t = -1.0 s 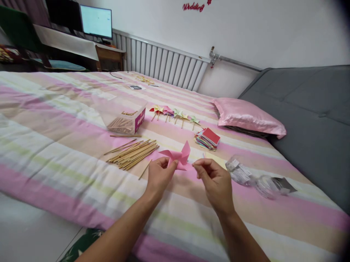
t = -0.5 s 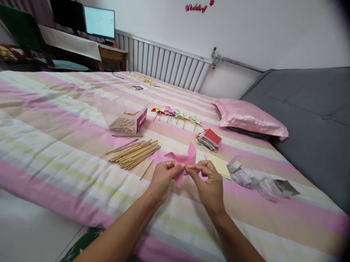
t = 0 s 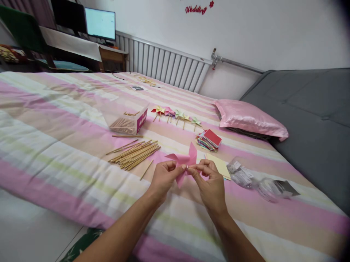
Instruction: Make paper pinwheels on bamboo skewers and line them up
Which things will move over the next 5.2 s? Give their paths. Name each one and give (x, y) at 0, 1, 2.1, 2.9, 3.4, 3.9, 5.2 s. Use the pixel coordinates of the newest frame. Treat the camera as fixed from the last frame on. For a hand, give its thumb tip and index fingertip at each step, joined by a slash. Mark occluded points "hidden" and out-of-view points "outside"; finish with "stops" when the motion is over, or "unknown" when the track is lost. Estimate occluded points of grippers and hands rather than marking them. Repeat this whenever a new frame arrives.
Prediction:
pink paper pinwheel: (184, 162) (188, 163) (191, 165) (190, 167) (192, 165) (192, 165) (197, 183)
bamboo skewer: (147, 170) (147, 170) (147, 170) (147, 170) (150, 168) (154, 166) (188, 169)
left hand: (189, 166)/(183, 175) (190, 166)/(183, 176) (190, 167)/(187, 177) (190, 170)/(185, 180) (157, 162)/(152, 164) (147, 169)/(148, 169) (187, 170)/(191, 169)
right hand: (190, 167)/(188, 168) (191, 167)/(196, 160) (191, 167)/(188, 164) (188, 173)/(190, 174) (192, 167)/(193, 168) (192, 167)/(193, 169) (200, 180)/(200, 178)

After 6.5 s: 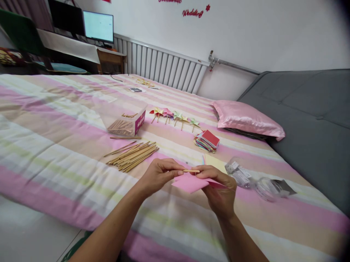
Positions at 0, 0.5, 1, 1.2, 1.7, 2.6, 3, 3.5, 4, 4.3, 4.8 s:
pink paper pinwheel: (195, 182) (195, 182) (195, 182) (196, 183) (197, 184) (199, 184) (200, 185) (204, 171) (194, 155) (189, 149) (194, 149)
small metal pin: hidden hidden hidden hidden hidden hidden hidden hidden (194, 155) (189, 149) (194, 149)
left hand: (185, 173)/(191, 171) (186, 173)/(189, 171) (185, 174)/(188, 171) (184, 173)/(188, 171) (184, 173)/(188, 172) (187, 175)/(190, 173) (187, 176)/(191, 174) (190, 177)/(193, 178) (187, 172)/(188, 176) (183, 167)/(185, 169) (186, 169)/(187, 171)
right hand: (196, 180)/(198, 178) (196, 180)/(198, 177) (196, 180)/(198, 178) (196, 179)/(198, 177) (198, 179)/(199, 178) (200, 178)/(202, 178) (201, 178)/(206, 178) (201, 171)/(208, 169) (211, 156)/(207, 155) (209, 156)/(206, 153) (204, 158)/(205, 156)

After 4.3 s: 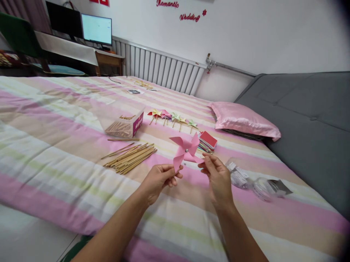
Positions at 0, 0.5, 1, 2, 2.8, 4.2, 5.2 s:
pink paper pinwheel: (186, 151) (191, 150) (191, 152) (189, 148) (194, 154) stops
small metal pin: (186, 151) (191, 150) (191, 152) (189, 148) (194, 154) stops
right hand: (206, 157)/(203, 154) (201, 160)/(202, 158) (211, 156)/(213, 152) (195, 164)/(194, 163) (219, 157)/(210, 150) (204, 160)/(203, 155) (198, 163)/(201, 157)

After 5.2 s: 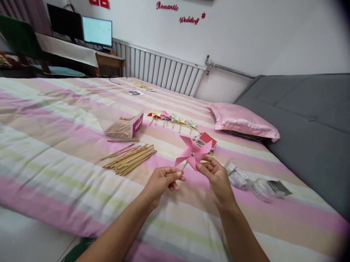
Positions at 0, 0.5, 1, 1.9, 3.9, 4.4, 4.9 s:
pink paper pinwheel: (193, 154) (199, 162) (200, 161) (176, 143) (183, 120) stops
bamboo skewer: (184, 167) (188, 173) (188, 174) (172, 158) (179, 128) stops
small metal pin: (193, 154) hidden hidden (175, 143) hidden hidden hidden
left hand: (183, 172)/(184, 176) (189, 177)/(187, 181) (189, 178)/(187, 181) (175, 164)/(173, 165) unknown
right hand: (198, 164)/(201, 157) (202, 163)/(202, 159) (200, 164)/(200, 161) (182, 167)/(182, 165) (182, 125)/(184, 126) (181, 125)/(183, 126) (175, 129)/(176, 129)

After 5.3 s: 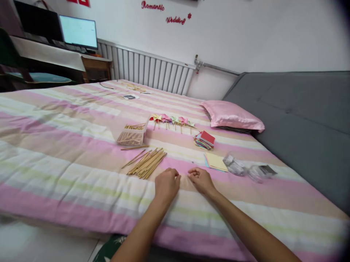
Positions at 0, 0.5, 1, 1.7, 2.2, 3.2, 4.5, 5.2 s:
pale yellow paper square: (216, 162) (216, 162) (216, 165) (216, 172) (215, 171) stops
thin stack of pastel paper squares: (215, 163) (215, 163) (217, 167) (221, 177) stops
left hand: (180, 176)/(179, 177) (194, 179)/(192, 180) (189, 175)/(186, 176) (186, 179)/(183, 180) (188, 178)/(185, 179) stops
right hand: (190, 174)/(189, 172) (228, 168)/(229, 167) unknown

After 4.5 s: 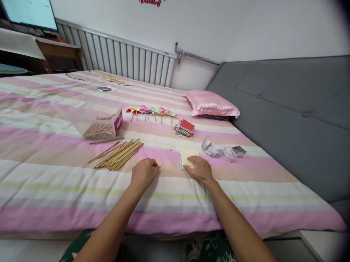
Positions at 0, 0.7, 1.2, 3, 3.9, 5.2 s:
pale yellow paper square: (189, 157) (189, 155) (205, 146) (155, 152) (156, 152) (157, 148)
thin stack of pastel paper squares: (187, 161) (187, 161) (187, 161) hidden (198, 156) (198, 156)
left hand: (158, 166)/(157, 168) (159, 166)/(157, 169) (159, 165)/(157, 168) (147, 148)/(148, 142) (152, 145)/(154, 142) (138, 139)/(152, 136)
right hand: (185, 165)/(187, 159) (191, 163)/(189, 160) (210, 152)/(207, 152) unknown

